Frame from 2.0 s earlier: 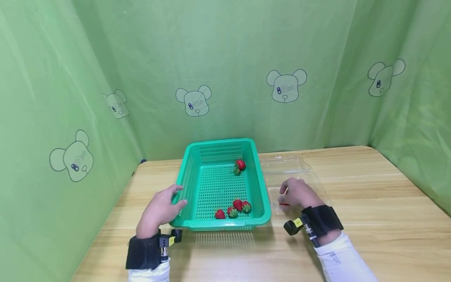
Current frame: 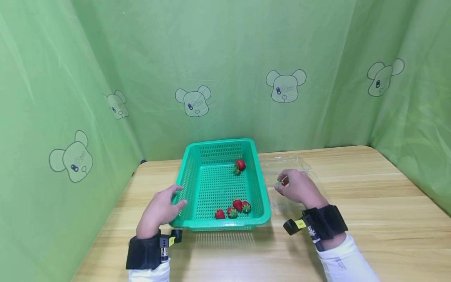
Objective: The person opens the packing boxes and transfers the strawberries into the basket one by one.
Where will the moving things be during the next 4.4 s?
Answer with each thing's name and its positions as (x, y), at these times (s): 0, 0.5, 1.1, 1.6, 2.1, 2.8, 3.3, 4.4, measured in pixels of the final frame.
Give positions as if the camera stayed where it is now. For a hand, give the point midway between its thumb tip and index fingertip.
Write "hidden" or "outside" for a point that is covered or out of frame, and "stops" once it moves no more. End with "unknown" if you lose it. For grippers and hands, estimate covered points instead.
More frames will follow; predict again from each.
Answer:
red strawberry with green leaves: (283, 182) (282, 179) (280, 178) (274, 180) (268, 182) (260, 186) (254, 200) hidden
right hand: (287, 184) (285, 181) (283, 179) (279, 180) (273, 180) (266, 186) (264, 187) (292, 179)

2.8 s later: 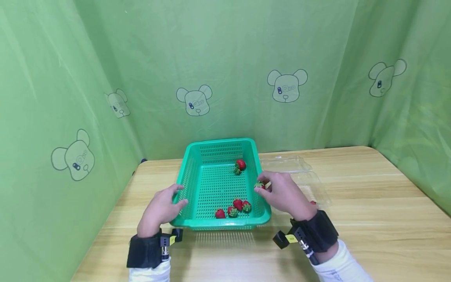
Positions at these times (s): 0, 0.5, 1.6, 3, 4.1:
red strawberry with green leaves: (261, 186) (254, 200) hidden hidden hidden
right hand: (266, 186) (265, 187) (293, 178) (307, 189) (308, 201)

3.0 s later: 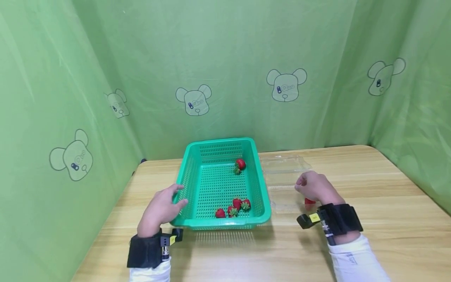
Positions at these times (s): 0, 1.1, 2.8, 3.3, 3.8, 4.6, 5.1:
red strawberry with green leaves: (310, 202) hidden (296, 183) (293, 181) (286, 179) (274, 180) (263, 181)
right hand: (307, 188) (308, 200) (301, 188) (297, 184) (291, 180) (279, 179) (268, 179)

